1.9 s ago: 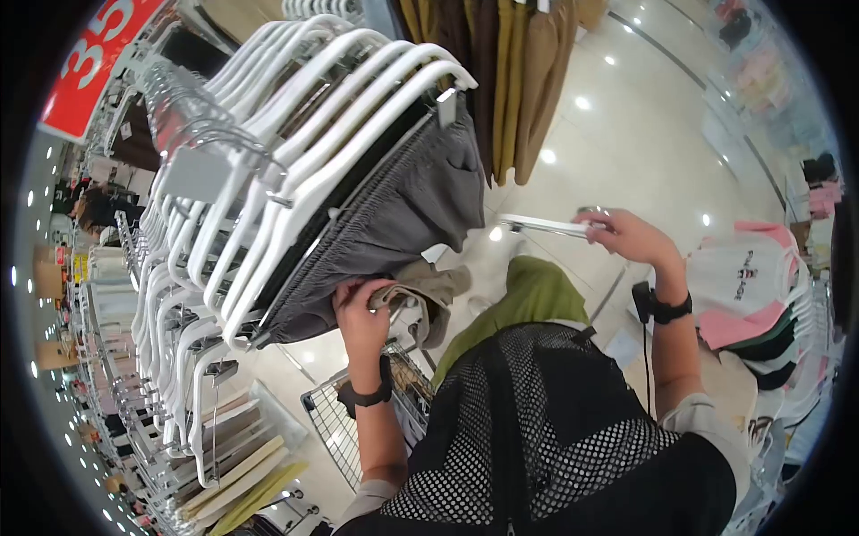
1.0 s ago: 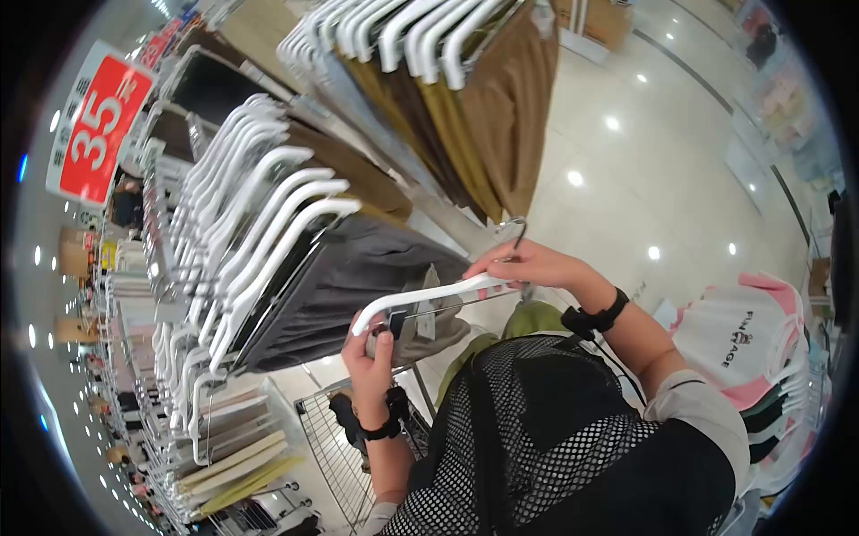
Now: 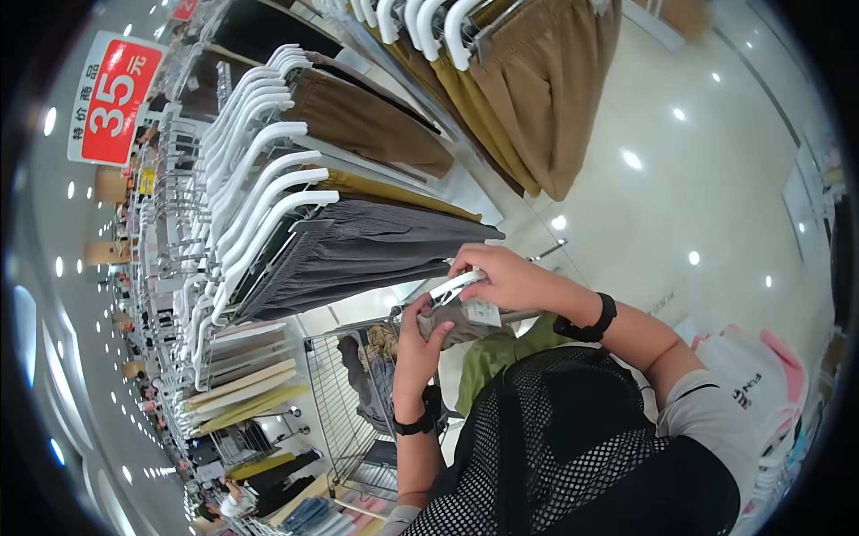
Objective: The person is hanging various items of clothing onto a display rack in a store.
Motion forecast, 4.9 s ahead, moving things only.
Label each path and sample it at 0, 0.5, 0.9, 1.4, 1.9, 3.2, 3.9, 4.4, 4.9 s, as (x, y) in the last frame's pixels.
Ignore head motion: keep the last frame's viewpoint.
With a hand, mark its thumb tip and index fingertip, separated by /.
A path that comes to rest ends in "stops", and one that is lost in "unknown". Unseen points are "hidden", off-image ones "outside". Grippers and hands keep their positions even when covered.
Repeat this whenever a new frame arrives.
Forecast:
grey-taupe trousers: (459, 323) (404, 356) (362, 388) (334, 408) (352, 380) (397, 335) (401, 321) (380, 381) (351, 378)
white clip hanger: (463, 280) (413, 331) (367, 369) (350, 389) (365, 346) (380, 300) (391, 288) (371, 355) (338, 357)
left hand: (450, 322)/(428, 297) (398, 351)/(384, 338) (357, 390)/(347, 378) (351, 395)/(341, 372) (321, 404)/(314, 381) (327, 332)/(327, 321) (365, 325)/(374, 320) (361, 381)/(355, 351) (339, 363)/(334, 350)
right hand: (466, 294)/(457, 274) (412, 343)/(406, 330) (381, 361)/(372, 356) (355, 386)/(336, 382) (423, 331)/(421, 297) (462, 324)/(442, 288) (417, 311)/(419, 290) (390, 367)/(392, 351) (348, 366)/(347, 348)

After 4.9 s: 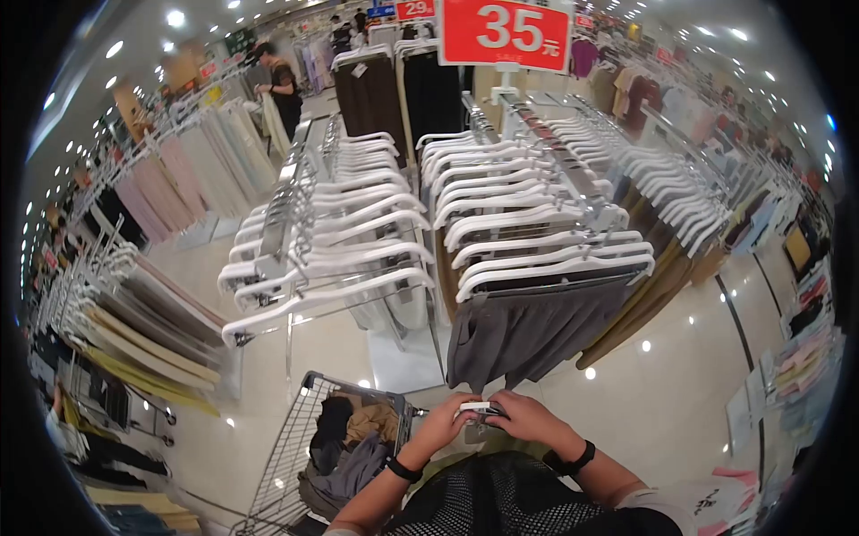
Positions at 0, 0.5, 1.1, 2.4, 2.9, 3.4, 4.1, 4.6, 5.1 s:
grey-taupe trousers: (481, 431) (552, 396) (615, 362) (540, 380) (607, 325) (596, 282) hidden hidden hidden
white clip hanger: (476, 406) (550, 367) (614, 337) (522, 370) (608, 288) (582, 251) (569, 257) stops
left hand: (476, 412)/(477, 397) (533, 374)/(533, 366) (601, 348)/(597, 338) (454, 432)/(428, 435) (493, 324)/(490, 326) (467, 291)/(465, 292) (428, 311)/(396, 278) (443, 288)/(430, 263) (442, 279)/(442, 258)
right hand: (487, 418)/(490, 401) (569, 378)/(570, 369) (618, 344)/(618, 332) (577, 336)/(556, 335) (672, 279)/(635, 273) (639, 235)/(613, 236) (627, 217)/(621, 218) (627, 202)/(602, 205) (627, 186)/(611, 198)

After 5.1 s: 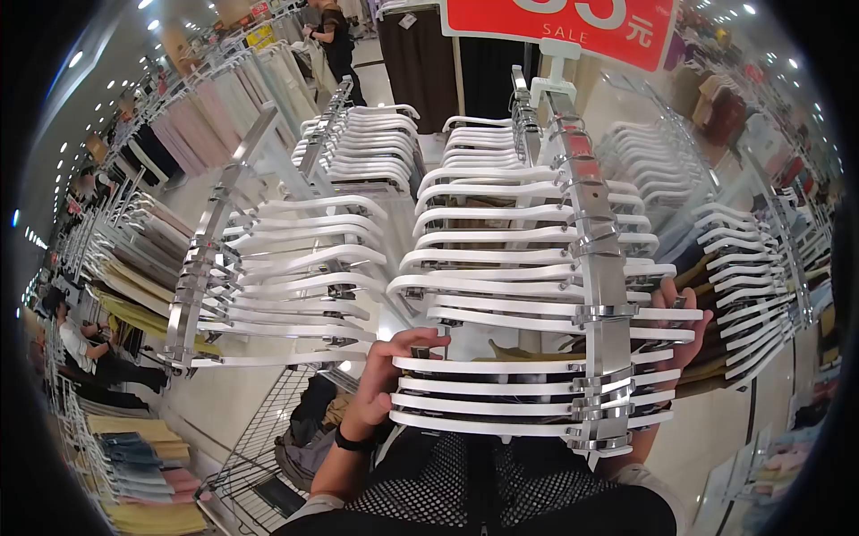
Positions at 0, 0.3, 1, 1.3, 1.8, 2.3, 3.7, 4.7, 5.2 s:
white clip hanger: (591, 328) (604, 321) (581, 332) (567, 330) (598, 327) (603, 328) (634, 347) (625, 337) (674, 334)
left hand: (389, 395)/(411, 345) (386, 392)/(406, 342) (385, 409)/(372, 340) (387, 395)/(383, 348) (397, 401)/(389, 346) (381, 364)/(382, 335) (427, 375)/(427, 333) (417, 353)/(420, 343) (403, 355)/(416, 350)
right hand: (710, 304)/(682, 309) (701, 299)/(678, 315) (663, 337)/(660, 309) (652, 335)/(653, 313) (679, 319)/(665, 310) (669, 335)/(668, 322) (703, 329)/(686, 315) (703, 336)/(668, 328) (728, 348)/(699, 335)

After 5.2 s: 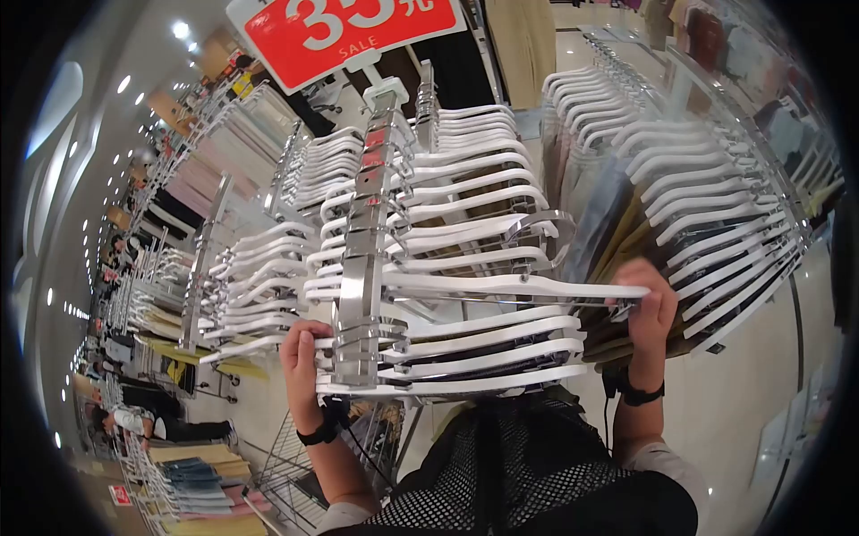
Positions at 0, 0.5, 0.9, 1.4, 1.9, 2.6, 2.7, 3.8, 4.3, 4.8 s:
white clip hanger: (510, 285) (518, 314) (586, 364) (548, 466) (430, 482) (364, 433) (355, 418) (462, 492) (399, 451) (593, 479)
tan-brown trousers: hidden hidden hidden (363, 397) (363, 397) (363, 397) (363, 397) (310, 411) (299, 516) (508, 511)
left hand: (304, 324)/(321, 321) (334, 390)/(316, 370) (389, 426)/(371, 401) (378, 504)/(375, 490) (369, 505)/(365, 492) (333, 441)/(339, 436) (331, 424)/(338, 418) (305, 410)/(300, 414) outside (483, 513)/(489, 500)
right hand: (656, 297)/(618, 284) (605, 352)/(609, 340) (569, 418)/(577, 416) (538, 465)/(548, 467) (469, 500)/(466, 504) (396, 430)/(401, 428) (379, 417)/(392, 421) (465, 500)/(475, 506) (403, 483)/(414, 462) (587, 498)/(595, 484)

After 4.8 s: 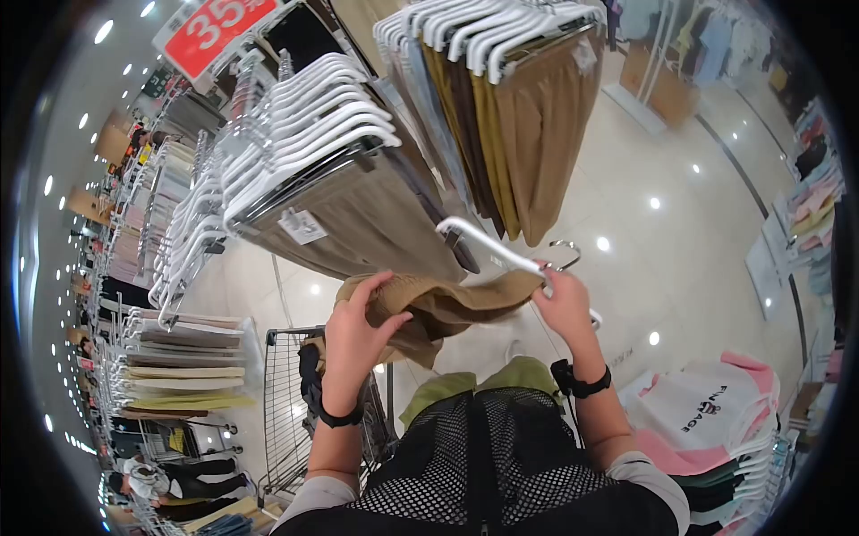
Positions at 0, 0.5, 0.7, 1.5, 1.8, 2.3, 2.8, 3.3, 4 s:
white clip hanger: (523, 263) (558, 234) (539, 244) (438, 214) (382, 240) (388, 260) (470, 209) (494, 233) (433, 299)
tan-brown trousers: (436, 308) (497, 281) (473, 295) (329, 282) (335, 267) (358, 270) (432, 261) (489, 260) (442, 343)
left hand: (399, 302)/(387, 271) (411, 271)/(400, 273) (400, 298)/(390, 288) (328, 271)/(329, 266) (334, 266)/(333, 246) (380, 272)/(379, 261) (442, 250)/(433, 235) (475, 244)/(470, 239) (430, 315)/(426, 310)
right hand: (533, 286)/(534, 272) (571, 261)/(567, 237) (555, 259)/(551, 240) (466, 217)/(470, 217) (414, 249)/(419, 250) (387, 260)/(379, 231) (464, 219)/(460, 207) (493, 239)/(489, 232) (434, 303)/(424, 289)

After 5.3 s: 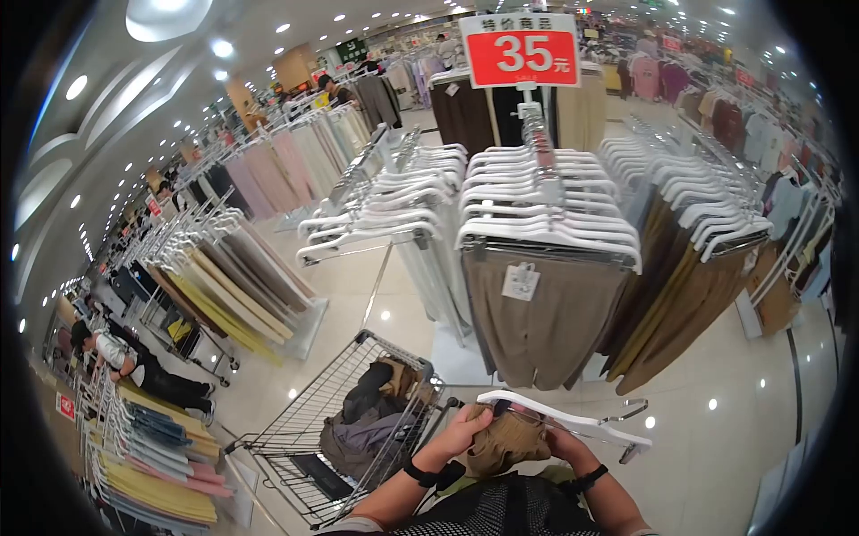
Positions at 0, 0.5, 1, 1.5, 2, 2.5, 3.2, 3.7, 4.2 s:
white clip hanger: (570, 419) (621, 364) (616, 377) (577, 369) (521, 397) (497, 375) (575, 353) (621, 334) (614, 338)
tan-brown trousers: (507, 440) (600, 406) (609, 402) (574, 404) (541, 401) (506, 395) (580, 384) (630, 351) (623, 354)
left hand: (489, 408)/(503, 404) (551, 373)/(554, 372) (558, 406)/(552, 395) (518, 417)/(508, 400) (524, 403)/(527, 375) (489, 377)/(491, 369) (567, 355)/(569, 348) (611, 336)/(613, 328) (605, 345)/(601, 338)
right hand: (540, 417)/(524, 416) (662, 389)/(653, 383) (656, 387)/(646, 385) (625, 373)/(620, 372) (533, 405)/(533, 397) (519, 389)/(522, 382) (594, 345)/(597, 343) (637, 324)/(639, 321) (632, 328)/(634, 326)

